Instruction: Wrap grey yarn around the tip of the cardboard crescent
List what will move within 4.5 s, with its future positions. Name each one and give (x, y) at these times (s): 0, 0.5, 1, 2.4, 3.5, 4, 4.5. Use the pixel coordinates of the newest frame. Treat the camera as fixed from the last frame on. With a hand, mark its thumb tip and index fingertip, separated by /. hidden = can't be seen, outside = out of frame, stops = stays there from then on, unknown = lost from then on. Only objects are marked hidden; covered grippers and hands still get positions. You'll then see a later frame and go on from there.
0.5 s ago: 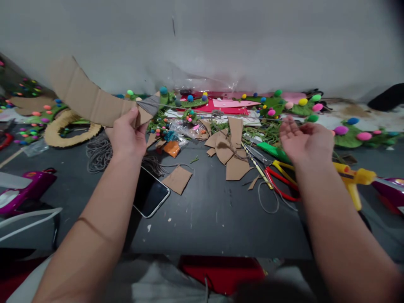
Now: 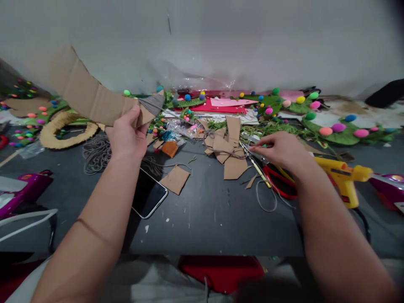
cardboard crescent: hidden (109, 103) hidden (123, 104) (191, 111) (194, 116) (167, 101)
grey yarn strand: (227, 150) (234, 144) (233, 143) (240, 142) (218, 153) (217, 153) (218, 143)
right hand: (250, 149)/(258, 149) (294, 108)/(288, 127) (248, 141)/(247, 143) (258, 124)/(260, 128) (223, 150)/(220, 152) (223, 152)/(220, 150) (233, 148)/(241, 157)

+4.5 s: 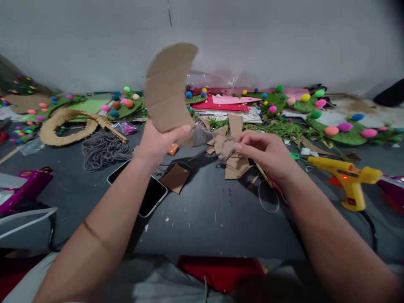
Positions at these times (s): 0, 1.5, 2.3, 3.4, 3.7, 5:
cardboard crescent: (166, 97) (137, 93) (208, 126) (204, 112) (208, 121) (203, 113)
grey yarn strand: (218, 141) (203, 138) (219, 162) (225, 159) stops
left hand: (192, 127)/(181, 115) (174, 117)/(159, 106) (205, 167)/(211, 145) (214, 160)/(209, 140) (214, 164)/(210, 143) (213, 161)/(210, 138)
right hand: (235, 146)/(242, 156) (226, 160)/(226, 159) (226, 151)/(224, 147) (233, 157)/(224, 153) (240, 151)/(235, 151) (229, 149)/(230, 152)

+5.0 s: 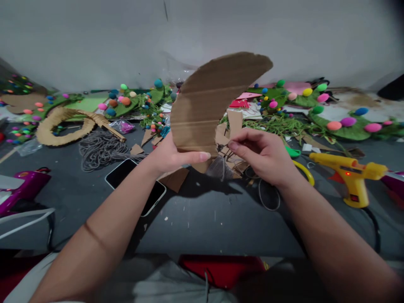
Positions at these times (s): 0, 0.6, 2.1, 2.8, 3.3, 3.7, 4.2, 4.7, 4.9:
cardboard crescent: (201, 109) (202, 106) (207, 119) (204, 114) (212, 124) (209, 121) (207, 119) (214, 133) (211, 129)
grey yarn strand: (222, 157) (223, 156) (223, 164) (221, 158) (222, 167) (221, 165) (220, 164) (220, 176) (221, 172)
left hand: (211, 159)/(208, 136) (211, 159)/(208, 134) (211, 165)/(208, 142) (211, 162)/(208, 136) (211, 170)/(208, 146) (210, 165)/(207, 143) (209, 165)/(208, 144) (206, 175)/(209, 155) (206, 173)/(208, 152)
right hand: (228, 146)/(229, 149) (231, 153)/(228, 153) (224, 154)/(222, 155) (226, 153)/(227, 156) (223, 158)/(220, 159) (228, 159)/(224, 161) (224, 160)/(221, 158) (224, 168)/(221, 168) (227, 166)/(221, 167)

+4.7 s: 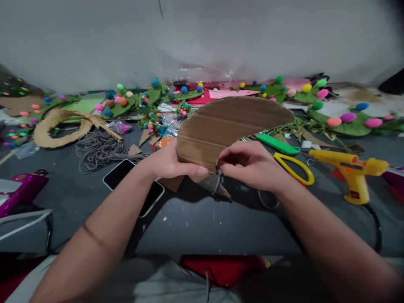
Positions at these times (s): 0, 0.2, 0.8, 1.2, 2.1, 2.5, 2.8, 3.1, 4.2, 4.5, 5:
cardboard crescent: (211, 131) (209, 128) (207, 124) (200, 118) (203, 120) (202, 121) (206, 121) (207, 123) (203, 122) (203, 122) (200, 124)
grey yarn strand: (218, 175) (219, 171) (219, 166) (216, 163) (216, 165) (217, 162) (217, 167) (218, 167) (213, 165) (217, 160) (217, 157)
left hand: (205, 175)/(207, 154) (204, 172)/(206, 151) (206, 168)/(205, 145) (205, 163)/(205, 137) (206, 164)/(205, 139) (206, 163)/(204, 139) (207, 166)/(204, 139) (206, 166)/(204, 141) (203, 162)/(202, 142) stops
right hand: (222, 167)/(219, 167) (225, 165)/(219, 166) (223, 154)/(219, 156) (223, 153)/(217, 150) (217, 156)/(216, 151) (220, 148)/(220, 153) (217, 162)/(222, 168) (223, 163)/(228, 164) (218, 168)/(237, 174) (244, 134)/(252, 156) (262, 123)/(266, 148)

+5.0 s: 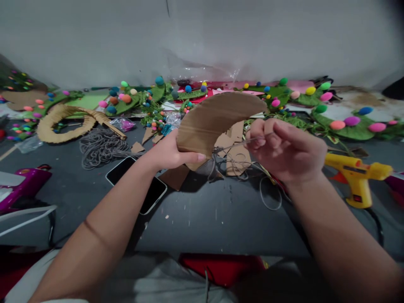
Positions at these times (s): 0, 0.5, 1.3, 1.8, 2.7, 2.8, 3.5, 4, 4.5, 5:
cardboard crescent: (204, 123) (199, 123) (188, 114) (197, 110) (200, 109) (196, 108) (199, 114) (189, 98) (193, 103) (198, 106)
grey yarn strand: (221, 157) (215, 152) (210, 151) (215, 159) (219, 159) (217, 159) (217, 155) (214, 162) (216, 167) (218, 163)
left hand: (204, 159)/(202, 142) (201, 156)/(195, 141) (196, 149)/(191, 130) (202, 157)/(200, 134) (201, 160)/(201, 137) (200, 159)/(199, 136) (202, 160)/(199, 137) (196, 158)/(199, 147) (199, 164)/(202, 149) (195, 166)/(203, 146)
right hand: (268, 124)/(271, 149) (299, 108)/(290, 139) (319, 96)/(316, 96) (219, 153)/(216, 151) (229, 148)/(233, 161) (229, 147)/(238, 163) (243, 130)/(245, 140) (235, 140)/(235, 141) (223, 159)/(213, 152) (232, 150)/(230, 144)

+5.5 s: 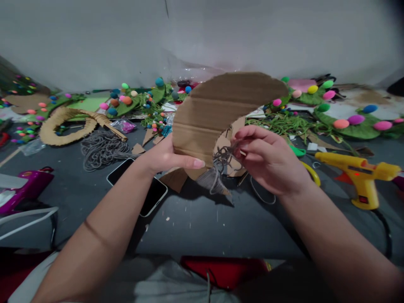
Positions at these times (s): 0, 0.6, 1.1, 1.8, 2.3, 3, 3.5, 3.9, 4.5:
cardboard crescent: (203, 116) (196, 107) (193, 116) (183, 101) (171, 98) (126, 81) outside (5, 88) (15, 84)
grey yarn strand: (222, 160) (221, 152) (219, 150) (250, 145) (237, 142) (236, 140) (213, 142) (204, 114) (201, 151)
left hand: (202, 167)/(208, 140) (204, 154)/(205, 131) (207, 144)/(203, 130) (205, 140)/(200, 121) (186, 128)/(178, 120) (155, 110)/(147, 107) (78, 123)/(66, 123) unknown
right hand: (239, 147)/(239, 138) (236, 143)/(237, 142) (245, 134)/(241, 132) (298, 108)/(299, 102) (296, 107)/(295, 107) (386, 91)/(384, 84) (359, 121)/(354, 122) (402, 83)/(391, 79) (314, 142)/(307, 141)

